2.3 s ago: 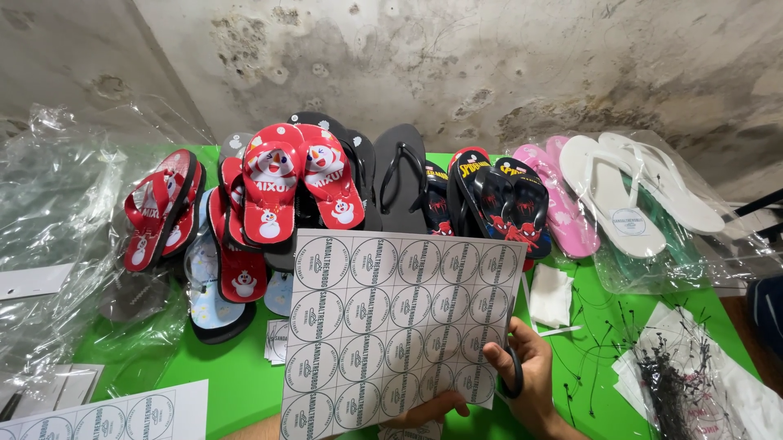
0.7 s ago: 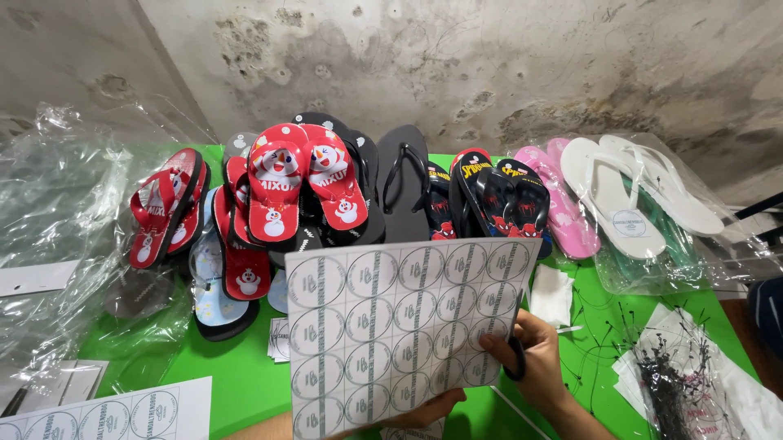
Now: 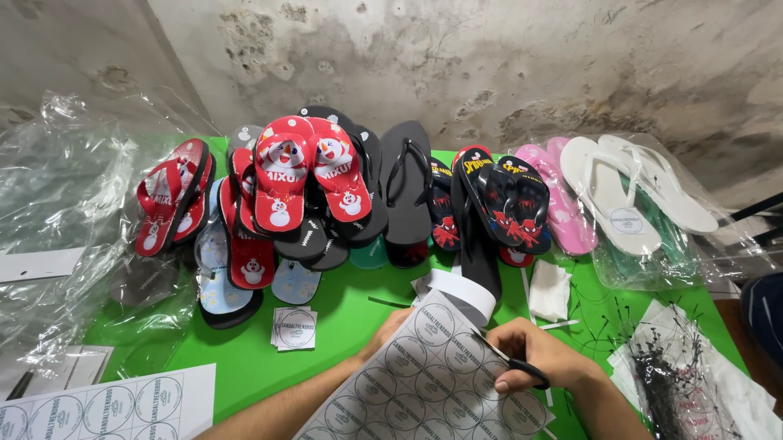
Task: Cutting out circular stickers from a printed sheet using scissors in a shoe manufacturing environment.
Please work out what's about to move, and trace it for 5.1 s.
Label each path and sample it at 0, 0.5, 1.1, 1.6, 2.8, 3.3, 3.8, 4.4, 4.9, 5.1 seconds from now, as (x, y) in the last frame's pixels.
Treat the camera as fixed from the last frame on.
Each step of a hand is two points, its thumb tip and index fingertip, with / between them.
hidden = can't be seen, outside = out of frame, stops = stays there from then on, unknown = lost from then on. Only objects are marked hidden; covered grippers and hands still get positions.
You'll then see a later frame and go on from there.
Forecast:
printed sheet of circular stickers: (422, 394) (434, 396) stops
black-handled scissors: (510, 362) (509, 353) (507, 357) (505, 361) (500, 354) (501, 354) (500, 353) (499, 355) (496, 358) (494, 359)
left hand: (426, 329)/(439, 328) (426, 349)/(438, 335) (443, 350)/(439, 362) (443, 350)/(446, 359) (441, 345)/(440, 354) (440, 345)/(443, 353) (440, 344)/(442, 355) (441, 337)/(443, 354) (445, 344)/(444, 360) (444, 344)/(447, 360)
right hand: (493, 390)/(508, 372) (496, 381)/(501, 367) (494, 389)/(508, 368) (490, 389)/(500, 371) (486, 380)/(496, 365) (485, 379)/(495, 365) (483, 380)/(494, 365) (483, 381)/(496, 367) (476, 384)/(492, 368) (474, 385)/(487, 369)

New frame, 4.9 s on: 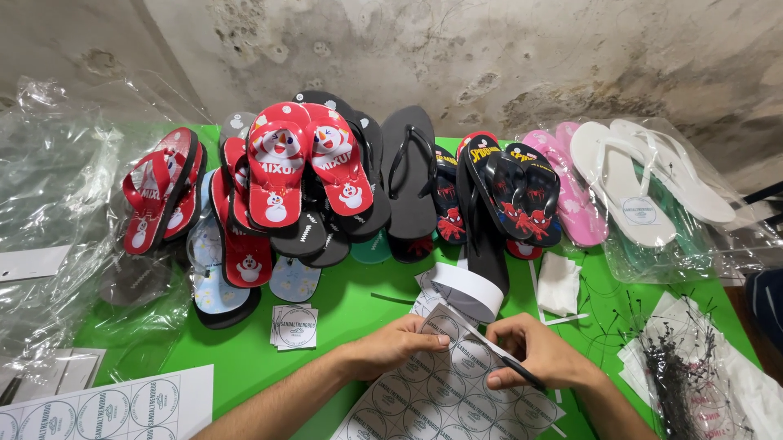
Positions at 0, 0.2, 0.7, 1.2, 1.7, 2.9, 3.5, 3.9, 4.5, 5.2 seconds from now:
left hand: (451, 343)/(450, 359) (450, 343)/(453, 359) (450, 343)/(449, 357) (451, 341)/(442, 359) (450, 338)/(416, 344) (449, 332)/(454, 358) (453, 337)/(441, 364) (451, 336)/(452, 363) stops

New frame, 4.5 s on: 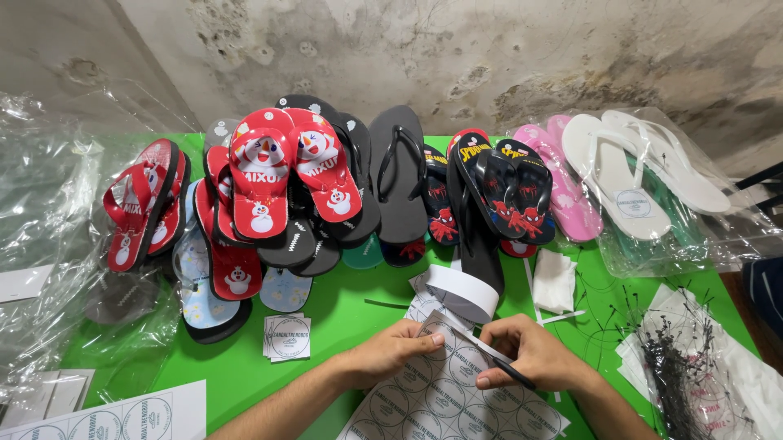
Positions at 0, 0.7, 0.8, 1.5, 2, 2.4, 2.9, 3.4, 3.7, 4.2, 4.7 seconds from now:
left hand: (445, 340)/(448, 366) (445, 339)/(446, 365) (445, 337)/(445, 364) (444, 338)/(448, 365) (447, 343)/(428, 364) (447, 343)/(437, 367) (446, 342)/(445, 369) (446, 341)/(448, 367) (446, 342)/(451, 368) (444, 337)/(448, 361) (446, 342)/(445, 368)

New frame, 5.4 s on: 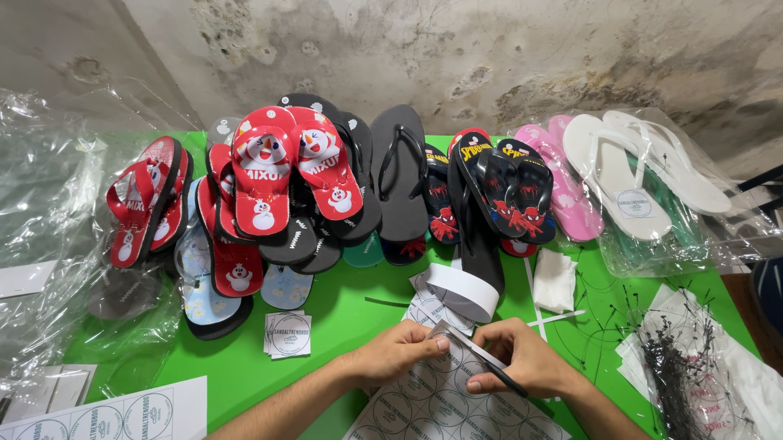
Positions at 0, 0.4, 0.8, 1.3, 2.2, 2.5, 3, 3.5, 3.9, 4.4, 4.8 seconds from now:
left hand: (449, 344)/(419, 357) (449, 342)/(425, 361) (448, 342)/(439, 367) (448, 341)/(437, 364) (448, 338)/(447, 362) (449, 340)/(449, 365) (449, 340)/(439, 365) (448, 337)/(435, 362) (446, 333)/(426, 356) (448, 338)/(421, 356) (447, 337)/(427, 360)

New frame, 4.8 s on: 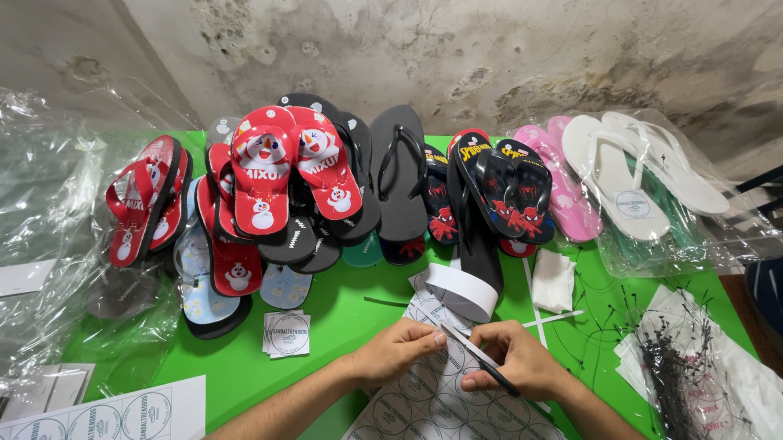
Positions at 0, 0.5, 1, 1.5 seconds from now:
black-handled scissors: (478, 358) (478, 358) (477, 358) (517, 330)
left hand: (446, 337)/(426, 360) (447, 338)/(425, 360) (447, 338)/(443, 364) (446, 340)/(414, 357)
right hand: (461, 385)/(476, 369) (460, 385)/(475, 369) (459, 385)/(476, 369) (486, 345)/(494, 322)

